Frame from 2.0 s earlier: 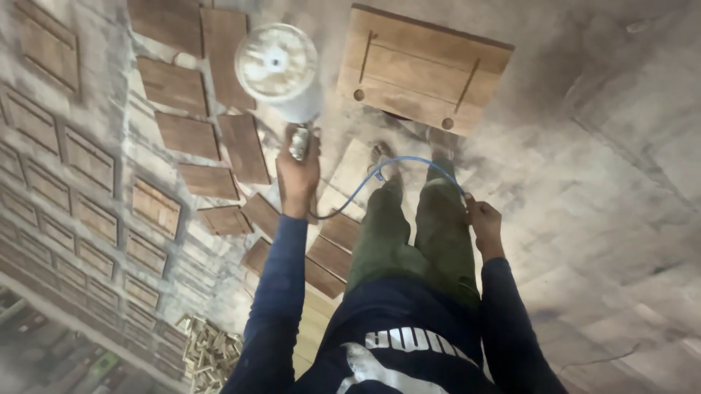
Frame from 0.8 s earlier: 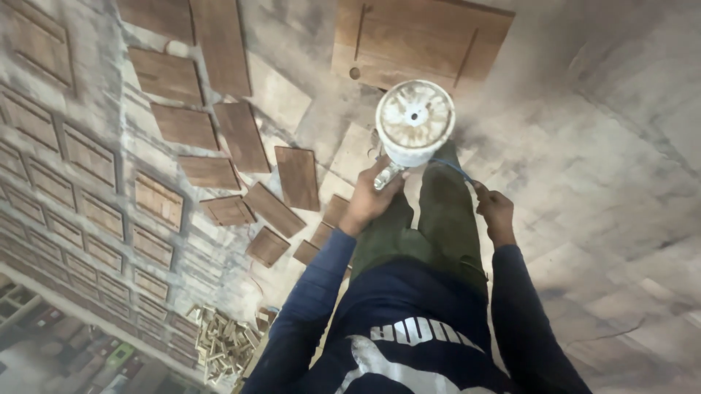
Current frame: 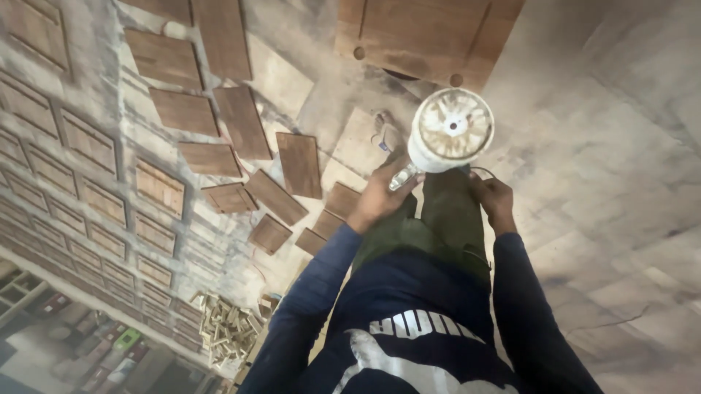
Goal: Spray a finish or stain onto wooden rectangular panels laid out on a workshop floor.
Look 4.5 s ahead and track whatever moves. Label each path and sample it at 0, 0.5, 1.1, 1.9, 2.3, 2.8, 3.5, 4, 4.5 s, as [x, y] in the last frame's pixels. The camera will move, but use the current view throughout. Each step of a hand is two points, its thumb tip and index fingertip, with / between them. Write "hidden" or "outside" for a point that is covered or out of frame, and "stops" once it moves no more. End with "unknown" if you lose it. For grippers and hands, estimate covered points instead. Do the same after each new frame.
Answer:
spray gun with white cup: [445, 136] [265, 106] [269, 91] [348, 74] [307, 107] [302, 120] [305, 174] [315, 183] [328, 184]
blue air hose: [482, 170] [386, 166] [392, 158] [399, 158] [395, 160] [390, 174] [341, 116] [344, 128] [342, 124]
grooved wooden door panel with hinge holes: [427, 31] [427, 31] [427, 31] [427, 31] [427, 31] [427, 31] [355, 19] [326, 12] [323, 14]
left hand: [415, 176]/[410, 154] [302, 153]/[290, 142] [315, 141]/[309, 135] [364, 136]/[354, 121] [331, 154]/[325, 143] [325, 169]/[320, 158] [311, 194]/[307, 188] [334, 197]/[334, 198] [342, 195]/[342, 195]
right hand: [472, 175]/[476, 189] [465, 172]/[475, 183] [477, 175]/[478, 189] [480, 173]/[483, 187] [476, 174]/[481, 186] [477, 166]/[482, 182] [465, 63]/[489, 59] [454, 53]/[476, 51] [436, 38]/[455, 39]

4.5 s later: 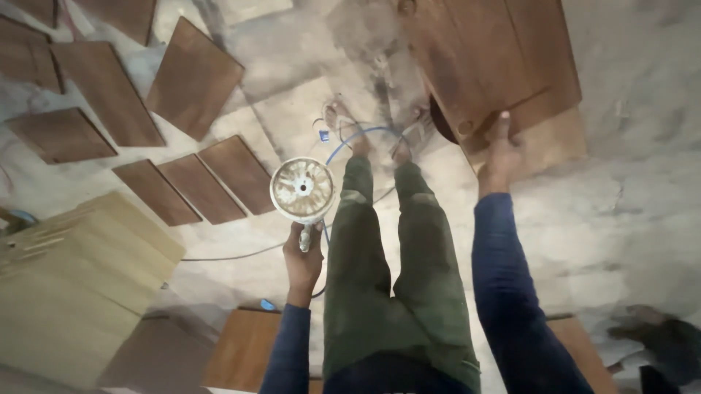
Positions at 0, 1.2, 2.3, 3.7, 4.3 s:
spray gun with white cup: [303, 196] [310, 202] [291, 204] [579, 196] [642, 72]
blue air hose: [359, 134] [348, 151] [335, 159] [451, 297] [546, 217]
grooved wooden door panel with hinge holes: [491, 55] [452, 19] outside outside outside
left hand: [318, 224]/[313, 219] [315, 235]/[306, 224] [300, 225]/[298, 224] [525, 252]/[529, 227] [547, 178]/[548, 161]
right hand: [503, 115]/[507, 120] [530, 33]/[525, 43] [349, 22]/[365, 5] [441, 237]/[435, 234] [453, 231]/[449, 223]

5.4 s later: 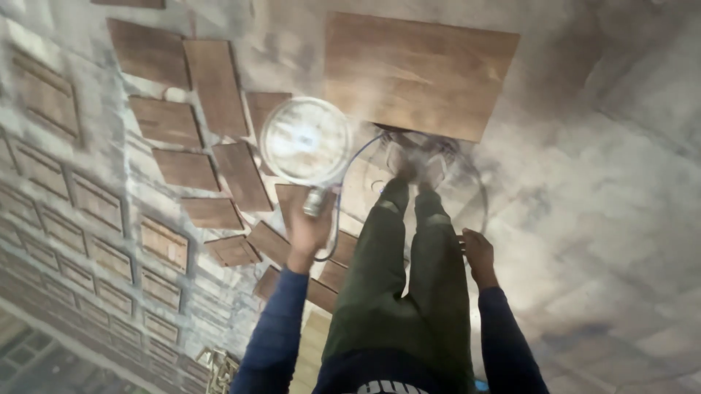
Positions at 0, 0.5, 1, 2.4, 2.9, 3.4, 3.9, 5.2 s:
spray gun with white cup: [308, 150] [273, 148] [404, 188] [222, 184] [264, 183] [297, 179] [339, 165] [273, 208]
blue air hose: [350, 162] [367, 166] [483, 195] [332, 169] [355, 172] [368, 152] [409, 150] [339, 170]
left hand: [331, 194]/[326, 185] [314, 194]/[306, 187] [394, 230]/[395, 216] [271, 211]/[264, 206] [313, 211]/[309, 207] [335, 214]/[332, 202] [368, 208]/[362, 191] [293, 230]/[290, 226]
right hand: [466, 232]/[462, 231] [468, 232]/[464, 230] [468, 233]/[464, 230] [464, 227]/[463, 226] [465, 226]/[462, 227] [471, 232]/[469, 232] [480, 230]/[475, 226] [507, 111]/[527, 112]

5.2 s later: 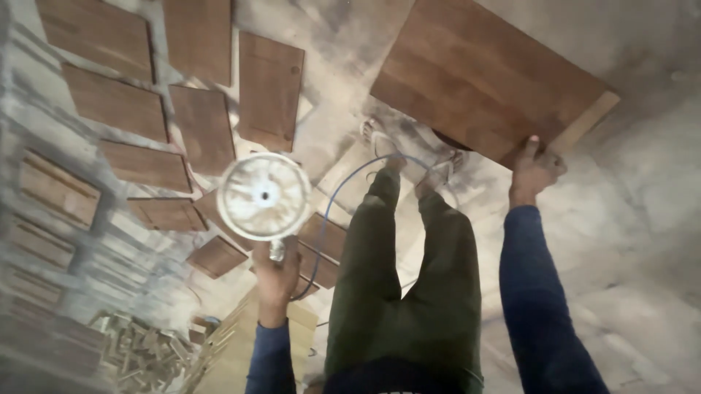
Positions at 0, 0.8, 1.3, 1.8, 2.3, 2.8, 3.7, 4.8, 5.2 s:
spray gun with white cup: [266, 202] [285, 204] [313, 196] [321, 192] [339, 181] [312, 177] [317, 180] [294, 164] [291, 171]
blue air hose: [356, 172] [351, 183] [338, 152] [326, 123] [339, 109] [328, 95] [341, 120] [316, 106] [314, 108]
plain flat wooden panel: [487, 79] [452, 65] [442, 47] outside outside outside outside outside outside
left hand: [289, 235]/[284, 227] [304, 241]/[302, 227] [312, 241]/[303, 222] [329, 227]/[320, 214] [346, 216]/[332, 195] [327, 210]/[316, 192] [322, 213]/[305, 194] [312, 194]/[300, 177] [302, 201]/[288, 185]
right hand: [534, 138]/[550, 144] [508, 144]/[495, 151] [506, 127]/[509, 124] [421, 2]/[422, 18] outside outside [531, 11]/[521, 13] [429, 62]/[423, 64] [433, 131]/[433, 131]

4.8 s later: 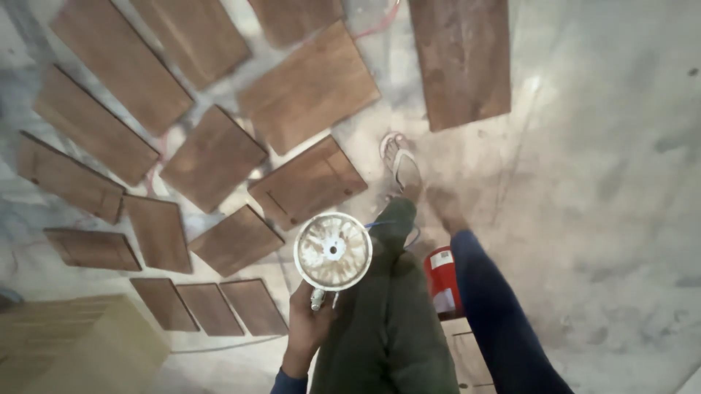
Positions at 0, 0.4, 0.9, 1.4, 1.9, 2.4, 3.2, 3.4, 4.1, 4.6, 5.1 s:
spray gun with white cup: [332, 256] [333, 269] [347, 286] [326, 304] [433, 367] [378, 267] [364, 285] [324, 279] [308, 277] [384, 377] [277, 277]
blue air hose: [383, 223] [388, 233] [295, 285] [383, 349] outside [407, 349] [392, 338] [380, 329] [376, 327] outside [358, 310]
left hand: [335, 296]/[332, 273] [327, 302]/[323, 281] [314, 328]/[311, 305] [308, 351]/[312, 331] outside/[403, 390] [362, 331]/[360, 319] [342, 341]/[340, 317] [323, 331]/[321, 313] [306, 328]/[305, 312] outside/[356, 382] [283, 328]/[279, 314]
right hand: [437, 197]/[431, 193] [413, 252]/[412, 250] [399, 322]/[394, 317] [350, 367]/[351, 361] [349, 383]/[350, 371] [354, 371]/[356, 360] [369, 367]/[366, 359] [368, 367]/[365, 358] [374, 372]/[372, 364] [378, 373]/[374, 365] [377, 367]/[374, 360]

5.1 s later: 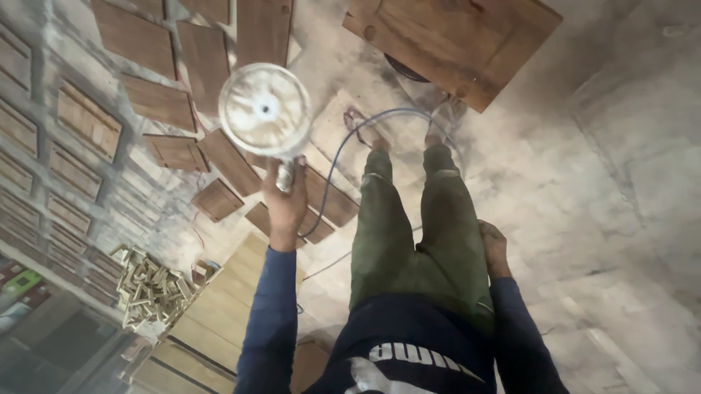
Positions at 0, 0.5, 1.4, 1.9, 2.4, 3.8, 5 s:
spray gun with white cup: [268, 118] [440, 204] [353, 149] [343, 146] [350, 140] [345, 152] [329, 246]
blue air hose: [367, 121] [391, 119] [391, 91] [392, 95] [392, 103] [338, 95] [319, 192]
grooved wooden door panel with dark grain streak: [451, 42] [451, 42] outside outside outside outside [199, 207]
left hand: [304, 164]/[297, 156] [398, 227]/[405, 198] [356, 177]/[353, 166] [351, 172]/[347, 166] [351, 171]/[344, 160] [347, 175]/[343, 166] [339, 263]/[335, 256]
right hand: [481, 224]/[476, 221] [495, 170]/[494, 168] [505, 72]/[511, 76] [529, 84]/[521, 105] [510, 76]/[524, 68] [404, 29]/[426, 33] [311, 162]/[311, 147]

